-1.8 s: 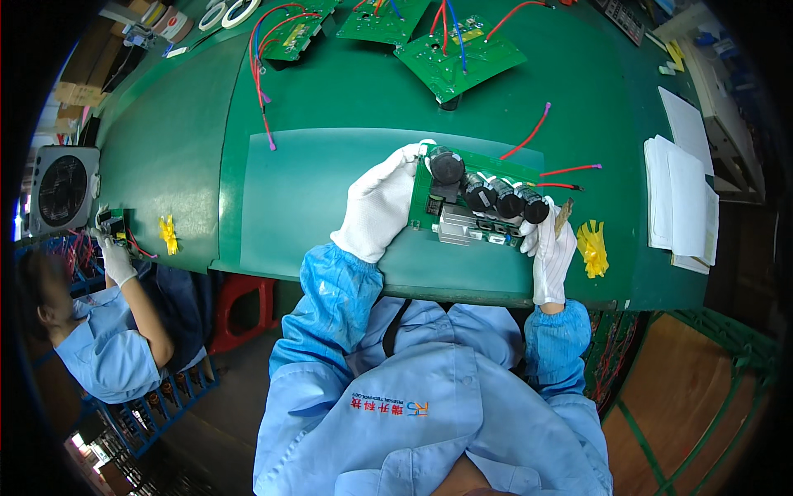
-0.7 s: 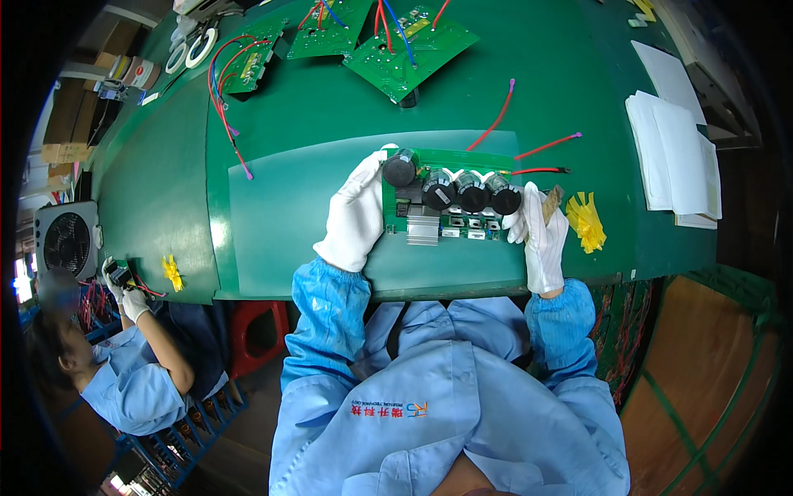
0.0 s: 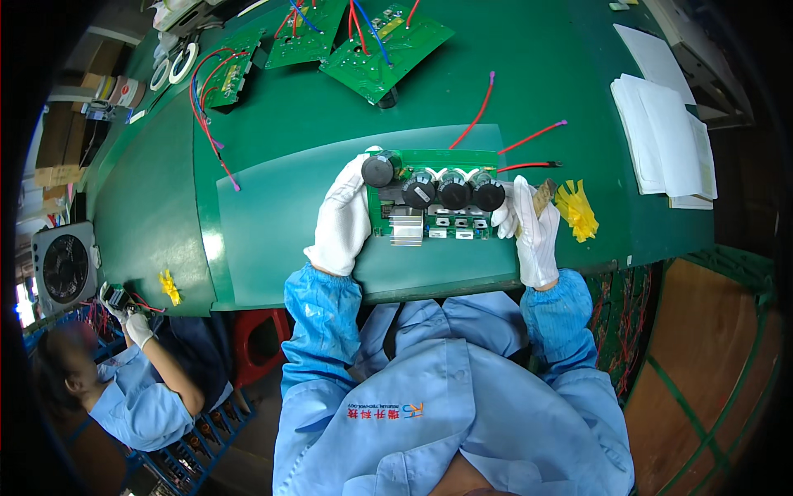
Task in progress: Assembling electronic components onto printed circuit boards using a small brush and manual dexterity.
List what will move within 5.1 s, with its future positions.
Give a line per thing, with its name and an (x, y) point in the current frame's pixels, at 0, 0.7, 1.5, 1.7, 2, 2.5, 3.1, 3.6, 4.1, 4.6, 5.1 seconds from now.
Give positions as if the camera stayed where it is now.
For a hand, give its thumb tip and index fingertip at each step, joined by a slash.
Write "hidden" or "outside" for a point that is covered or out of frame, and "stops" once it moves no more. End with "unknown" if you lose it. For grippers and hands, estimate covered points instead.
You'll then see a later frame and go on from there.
green circuit board with capacitors and wires: (434, 197) (433, 196) (433, 195) (433, 194) (433, 195) (434, 196) (437, 196) (438, 195) (468, 214) (435, 246) (443, 246)
tape-wrapped flat blade tool: (540, 200) (542, 201) (538, 196) (539, 197) (540, 197) (542, 197) (544, 198) (542, 199) (544, 207) (544, 218) (564, 257)
left hand: (356, 170)/(375, 152) (356, 169)/(374, 152) (368, 172)/(383, 149) (367, 174)/(383, 151) (364, 175)/(379, 152) (363, 173)/(378, 152) (362, 177)/(377, 150) (357, 169)/(381, 146) (440, 272)/(429, 261) (418, 306)/(416, 307) (448, 292)/(424, 233)
right hand: (517, 184)/(495, 196) (521, 183)/(493, 194) (519, 179)/(502, 214) (519, 179)/(502, 214) (520, 180)/(502, 212) (521, 181)/(500, 206) (523, 181)/(497, 189) (521, 181)/(498, 195) (544, 180)/(511, 179) (530, 194)/(502, 207) (552, 263)/(551, 248)

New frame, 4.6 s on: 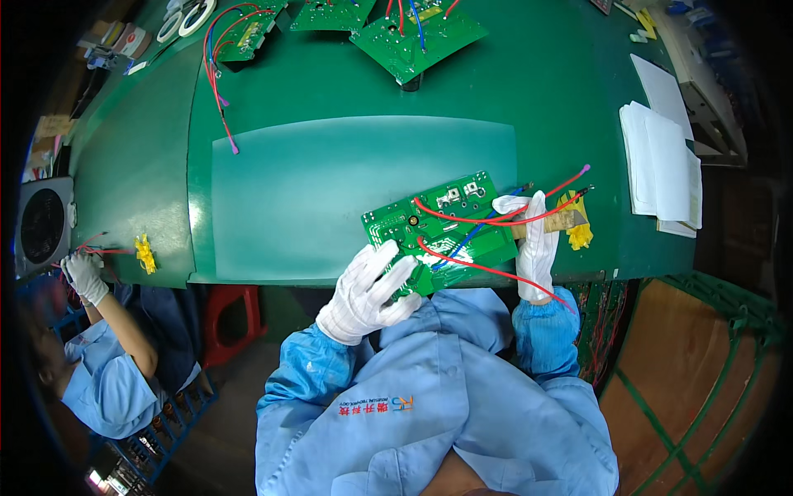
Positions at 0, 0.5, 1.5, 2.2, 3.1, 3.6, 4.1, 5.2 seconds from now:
tape-wrapped flat blade tool: (549, 222) (563, 262) (512, 254) (513, 252) (507, 255) (519, 253) (517, 249) (506, 254)
left hand: (413, 295)/(416, 295) (450, 282)/(438, 220) (456, 234)/(452, 210) (454, 241)/(456, 207) (453, 241)/(456, 210) (452, 238)/(455, 207) (455, 241)/(458, 206) (459, 239)/(458, 206)
right hand: (540, 198)/(508, 206) (552, 265)/(552, 252) (504, 258)/(514, 231) (506, 257)/(515, 235) (520, 261)/(507, 235) (519, 260)/(524, 239) (515, 262)/(518, 233) (507, 260)/(510, 239)

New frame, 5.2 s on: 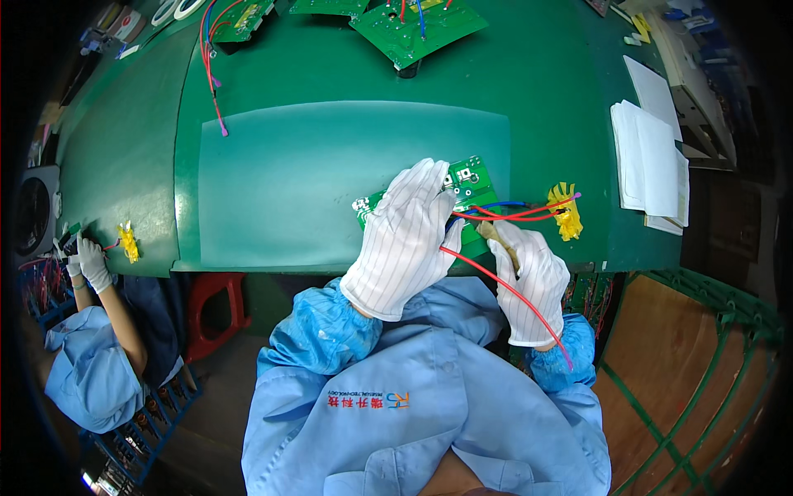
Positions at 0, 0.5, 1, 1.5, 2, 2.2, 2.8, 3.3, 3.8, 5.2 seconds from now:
tape-wrapped flat blade tool: (498, 242) (505, 247) (540, 244) (496, 175) (476, 190) (476, 192) (482, 200) (478, 197) (482, 200) (550, 206)
left hand: (451, 226)/(451, 192) (366, 229)/(335, 185) (371, 218)/(376, 195) (371, 195)/(375, 177) (381, 204)/(388, 188) (382, 204)/(390, 185) (386, 206)/(393, 187) (385, 207)/(392, 186) (386, 208)/(392, 187) (373, 210)/(380, 188)
right hand: (499, 248)/(503, 226) (502, 251)/(507, 230) (538, 246)/(543, 231) (504, 178)/(493, 161) (487, 193)/(468, 170) (489, 197)/(472, 176) (484, 206)/(482, 189) (486, 203)/(477, 185) (486, 203)/(478, 185) (557, 177)/(547, 183)

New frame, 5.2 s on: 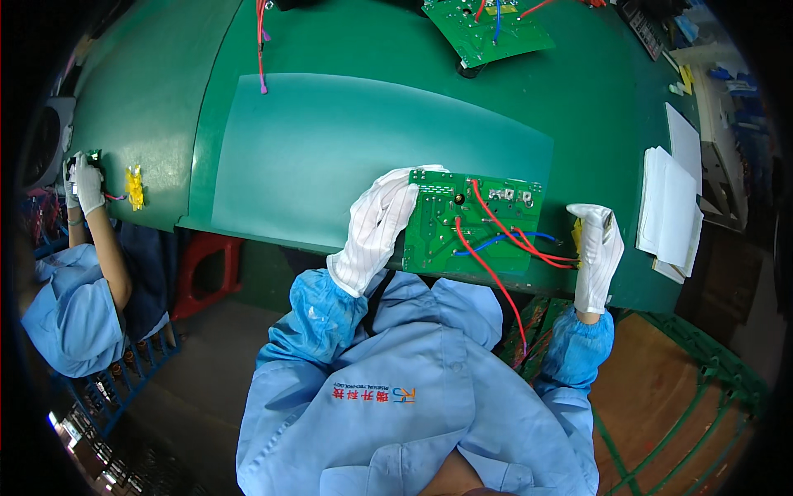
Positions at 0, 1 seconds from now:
tape-wrapped flat blade tool: (577, 233) (458, 281)
left hand: (410, 202)/(421, 182) (417, 186)/(419, 164)
right hand: (591, 207)/(578, 210) (451, 294)/(462, 257)

